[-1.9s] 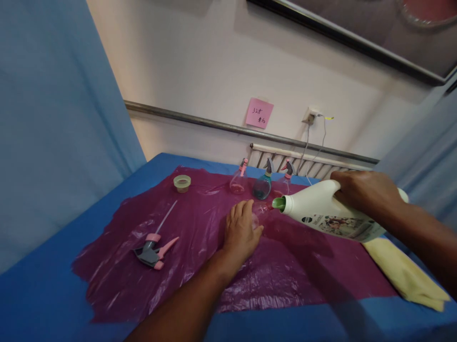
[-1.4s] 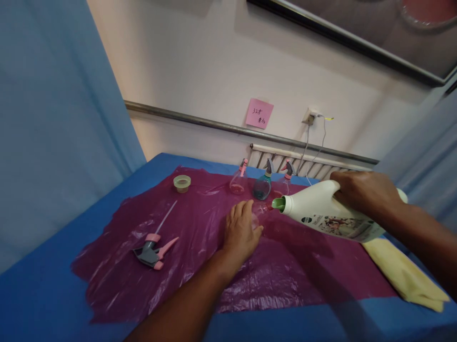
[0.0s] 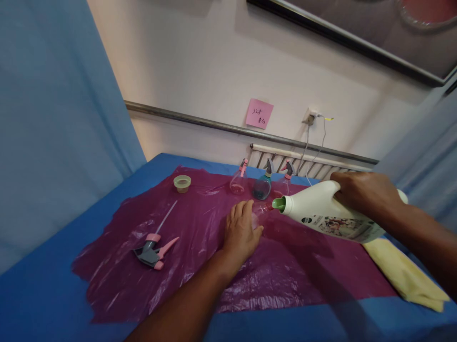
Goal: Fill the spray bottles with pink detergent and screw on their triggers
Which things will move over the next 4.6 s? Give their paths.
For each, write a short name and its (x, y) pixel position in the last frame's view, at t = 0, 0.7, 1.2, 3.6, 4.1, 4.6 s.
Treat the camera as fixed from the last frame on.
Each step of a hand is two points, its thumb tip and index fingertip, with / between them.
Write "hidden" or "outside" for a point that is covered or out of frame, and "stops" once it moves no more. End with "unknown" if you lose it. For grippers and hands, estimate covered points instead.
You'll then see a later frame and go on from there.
white detergent jug: (336, 212) (336, 212) (336, 212) hidden (308, 236) (308, 236)
clear pink spray bottle: (253, 220) (253, 221) (253, 220) (255, 219) (261, 223) (260, 226)
left hand: (258, 227)/(253, 203) (258, 226)/(253, 203) (258, 227)/(253, 203) (262, 227)/(249, 205) (273, 234)/(254, 209) (266, 229)/(254, 215)

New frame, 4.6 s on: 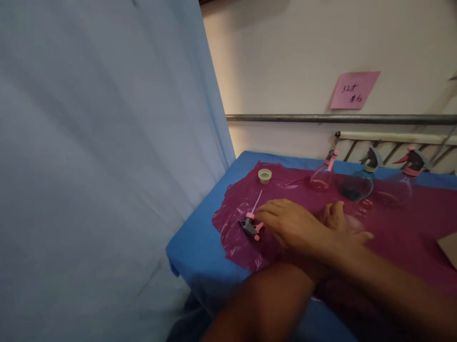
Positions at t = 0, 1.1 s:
clear pink spray bottle: (354, 219) (344, 212)
gray and pink spray trigger: (251, 226) (422, 148)
left hand: (365, 224)/(343, 206) (355, 227)/(335, 198)

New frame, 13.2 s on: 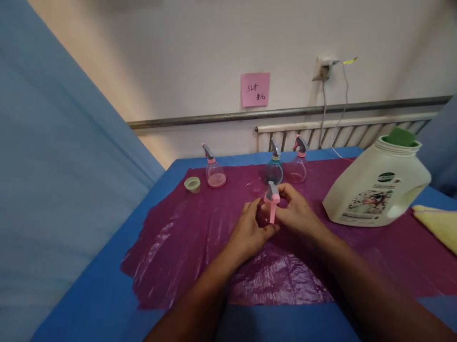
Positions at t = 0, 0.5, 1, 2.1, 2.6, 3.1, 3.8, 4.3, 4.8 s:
white detergent jug: (377, 184) (377, 184) (377, 184) (377, 184) (377, 184) (377, 184) (370, 185) (368, 185) (356, 191)
gray and pink spray trigger: (273, 198) (278, 195) (287, 189) (194, 254) (184, 244) stops
right hand: (264, 207)/(269, 195) (267, 206)/(270, 195) (275, 199)/(272, 193) (196, 242)/(197, 238) (193, 236)/(183, 231) (399, 204)/(402, 193) (393, 185)/(392, 186) (394, 176)/(387, 171) (378, 170)/(376, 170)

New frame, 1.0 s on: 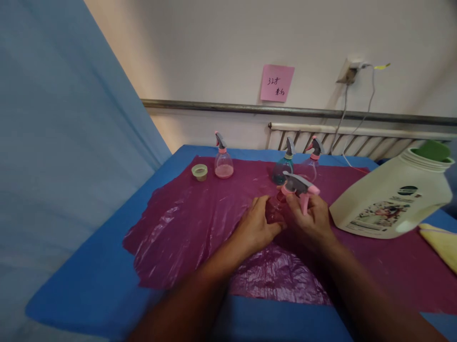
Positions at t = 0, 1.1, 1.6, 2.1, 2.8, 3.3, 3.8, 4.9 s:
white detergent jug: (391, 196) (391, 196) (391, 196) (391, 196) (380, 196) (379, 195) (368, 198) (373, 200)
gray and pink spray trigger: (300, 187) (197, 239) (188, 227) stops
right hand: (286, 196)/(282, 190) (201, 227)/(201, 224) (198, 221)/(189, 215) (417, 217)/(419, 207) (404, 199)/(402, 200) (409, 190)/(401, 184) (395, 182)/(392, 181) (395, 175)/(392, 174)

